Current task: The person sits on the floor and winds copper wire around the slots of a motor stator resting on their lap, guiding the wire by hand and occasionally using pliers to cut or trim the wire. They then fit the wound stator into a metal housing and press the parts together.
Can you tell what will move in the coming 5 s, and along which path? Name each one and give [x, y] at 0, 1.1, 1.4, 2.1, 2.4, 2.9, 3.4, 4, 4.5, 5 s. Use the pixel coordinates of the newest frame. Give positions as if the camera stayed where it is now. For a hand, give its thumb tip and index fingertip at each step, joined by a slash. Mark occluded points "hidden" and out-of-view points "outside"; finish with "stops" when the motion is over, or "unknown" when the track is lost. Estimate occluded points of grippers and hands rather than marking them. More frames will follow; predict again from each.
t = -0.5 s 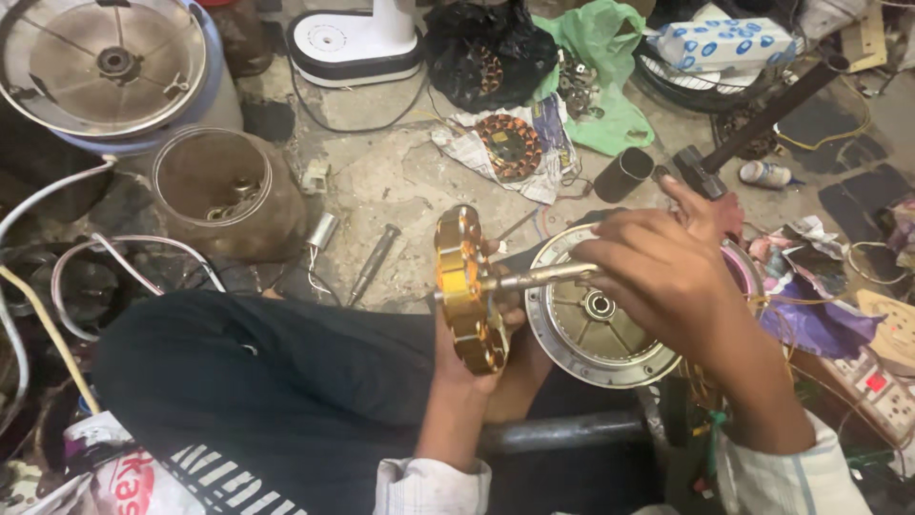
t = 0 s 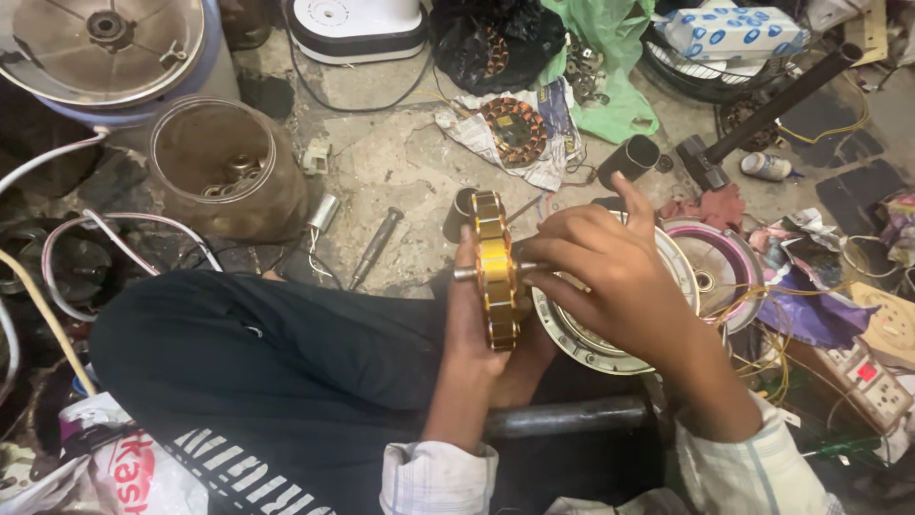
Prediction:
copper-wound stator with shaft and yellow tape: [493, 270] [545, 273] [627, 296] [506, 234] [437, 200] [447, 204] [451, 208] [463, 193] [463, 183] [464, 182]
left hand: [464, 234]/[499, 237] [506, 242]/[529, 252] [553, 260]/[608, 267] [519, 291]/[496, 156] [463, 222]/[413, 133] [469, 228]/[422, 149] [476, 227]/[433, 145] [503, 211]/[445, 120] [501, 207]/[435, 119] [500, 196]/[422, 132]
right hand: [535, 280]/[531, 255] [580, 298]/[589, 277] [676, 325]/[657, 302] [539, 246]/[530, 243] [511, 183]/[494, 173] [508, 195]/[497, 187] [501, 201]/[491, 198] [491, 188]/[480, 185] [479, 177]/[481, 191] [482, 174]/[483, 176]

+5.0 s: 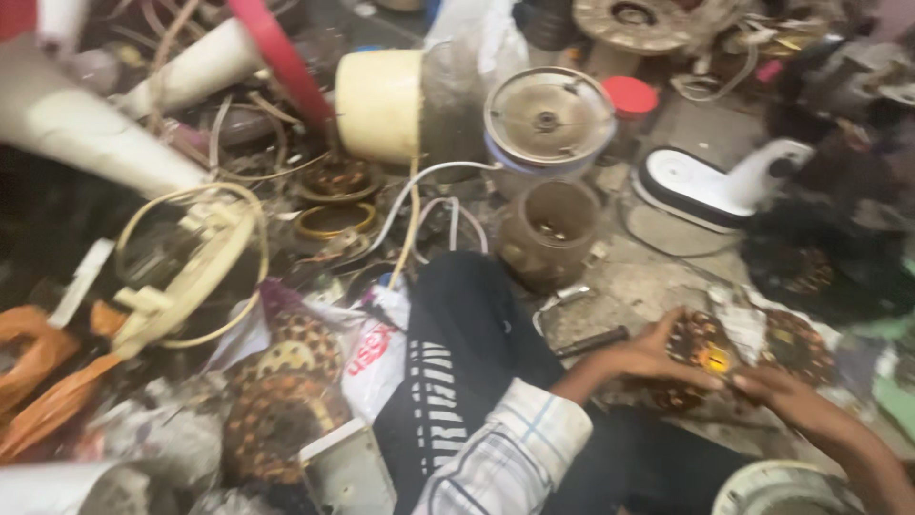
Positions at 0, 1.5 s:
copper-wound stator with shaft and yellow tape: [696, 359] [660, 361]
round silver motor housing with white rim: [783, 498] outside
left hand: [733, 394]/[686, 295] [688, 380]/[682, 303]
right hand: [719, 365]/[716, 369] outside

